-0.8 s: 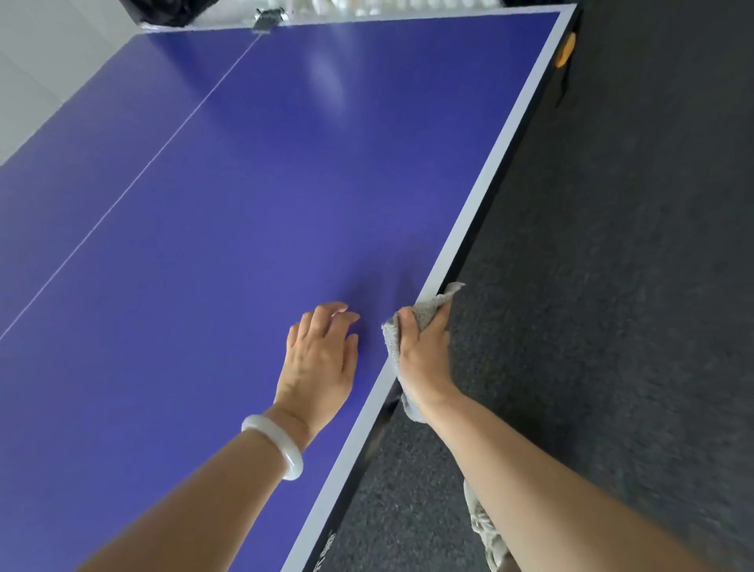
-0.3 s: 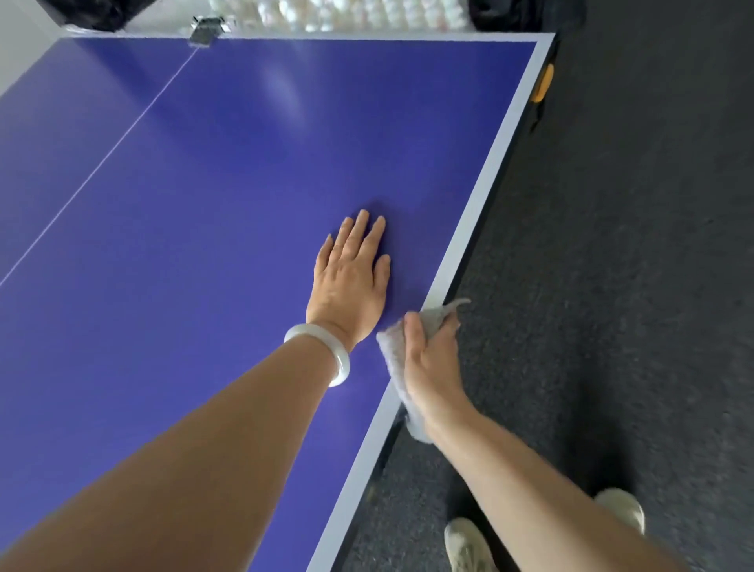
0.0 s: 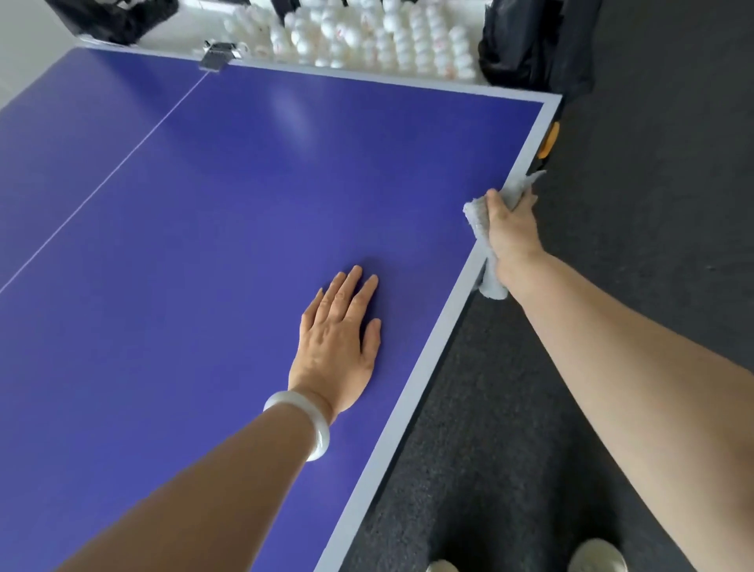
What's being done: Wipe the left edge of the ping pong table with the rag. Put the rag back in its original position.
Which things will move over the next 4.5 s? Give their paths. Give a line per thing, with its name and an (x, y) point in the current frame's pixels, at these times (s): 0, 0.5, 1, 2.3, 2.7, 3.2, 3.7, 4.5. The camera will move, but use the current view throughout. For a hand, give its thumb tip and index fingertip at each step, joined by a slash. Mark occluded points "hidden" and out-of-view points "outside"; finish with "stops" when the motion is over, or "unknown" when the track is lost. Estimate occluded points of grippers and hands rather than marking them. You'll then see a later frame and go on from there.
gray rag: (490, 224) (420, 368) (612, 422) outside outside outside outside outside
left hand: (371, 317)/(369, 276) (372, 312)/(368, 270) (557, 331)/(563, 366) outside outside outside outside outside
right hand: (492, 187)/(526, 186) (414, 343)/(452, 325) (604, 345)/(577, 339) outside outside outside outside outside

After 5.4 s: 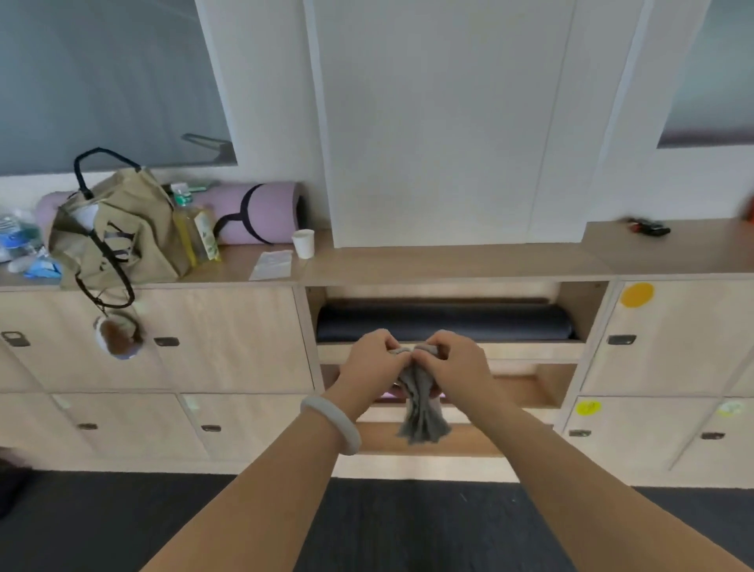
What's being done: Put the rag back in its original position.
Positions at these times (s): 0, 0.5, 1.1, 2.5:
gray rag: (421, 395) (413, 274) (384, 243) (370, 252)
left hand: (410, 352)/(400, 354) (396, 254)/(405, 257) (372, 232)/(372, 236) (368, 250)/(367, 237)
right hand: (415, 350)/(421, 358) (412, 261)/(409, 256) (401, 230)/(403, 223) (369, 250)/(370, 240)

